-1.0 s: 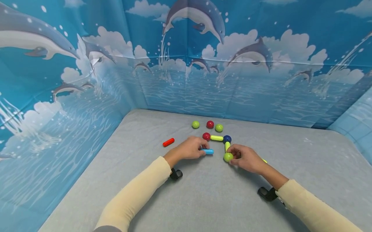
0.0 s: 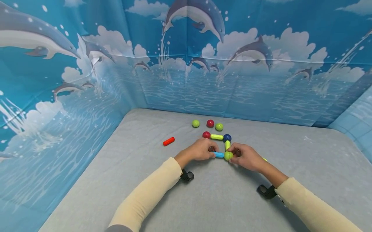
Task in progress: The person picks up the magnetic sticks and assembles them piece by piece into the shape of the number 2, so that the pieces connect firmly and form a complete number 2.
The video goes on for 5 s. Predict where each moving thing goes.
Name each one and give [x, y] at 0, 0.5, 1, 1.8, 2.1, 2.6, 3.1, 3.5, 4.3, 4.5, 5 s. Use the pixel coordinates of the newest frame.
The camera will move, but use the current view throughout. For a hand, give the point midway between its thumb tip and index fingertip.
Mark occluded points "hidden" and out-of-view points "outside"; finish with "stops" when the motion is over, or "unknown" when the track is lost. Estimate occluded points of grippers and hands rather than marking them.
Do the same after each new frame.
green magnetic ball: [196, 124] [196, 124] [196, 124] [196, 124] [196, 124] [195, 126] [195, 127] [195, 127] [192, 132] [189, 135] [186, 147]
left hand: [222, 155] [222, 155] [221, 151] [199, 121] [202, 124] [201, 126] [201, 127] [202, 127] [199, 132] [196, 135] [193, 148]

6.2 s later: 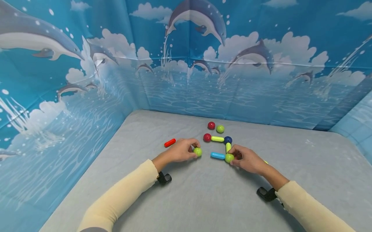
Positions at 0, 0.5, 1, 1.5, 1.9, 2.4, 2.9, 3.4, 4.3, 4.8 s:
green magnetic ball: [198, 152] [203, 153] [206, 153] stops
left hand: [204, 153] [210, 154] [212, 154] [213, 153] [212, 153] [211, 153] [202, 149] [177, 131] [177, 140] [179, 142]

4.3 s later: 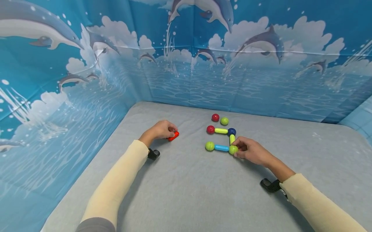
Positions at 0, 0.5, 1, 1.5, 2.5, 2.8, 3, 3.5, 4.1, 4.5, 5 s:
red magnetic stick: [174, 136] [174, 137] [174, 139] [187, 148] [209, 154] stops
left hand: [181, 133] [182, 135] [181, 138] [195, 145] [215, 150] [214, 150] [214, 151] [214, 151] [207, 142] [215, 145] [217, 145]

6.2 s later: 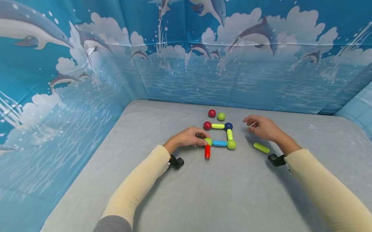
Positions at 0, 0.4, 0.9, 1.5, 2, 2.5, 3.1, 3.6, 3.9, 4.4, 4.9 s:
green magnetic ball: [221, 117] [221, 117] [221, 117] [224, 119] [236, 122] [244, 151] [219, 165] [210, 165] [208, 164] stops
right hand: [251, 124] [238, 115] [228, 116] [229, 118] [239, 122] [249, 153] [225, 166] [218, 166] [216, 166] stops

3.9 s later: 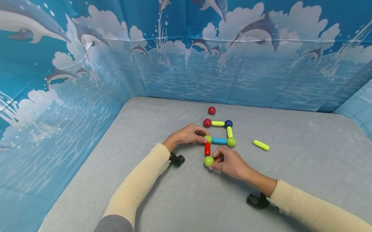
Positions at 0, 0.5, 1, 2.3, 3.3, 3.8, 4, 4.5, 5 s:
yellow-green magnetic stick: [261, 145] [261, 145] [261, 145] hidden [261, 145] [260, 146] [261, 147] [255, 153] [235, 161]
left hand: [214, 138] [214, 138] [214, 138] [211, 160] stops
right hand: [217, 163] [216, 162] [215, 162] [246, 136] [264, 141] [263, 147] [264, 148] [258, 155] [238, 164]

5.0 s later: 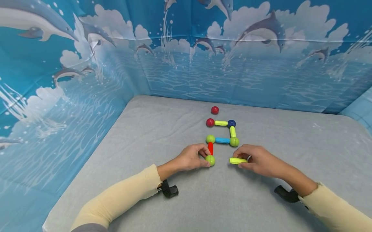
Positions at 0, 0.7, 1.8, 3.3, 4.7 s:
yellow-green magnetic stick: [238, 161] [228, 162] [223, 161] stops
right hand: [241, 164] [231, 164] [225, 163] [221, 108] [221, 113]

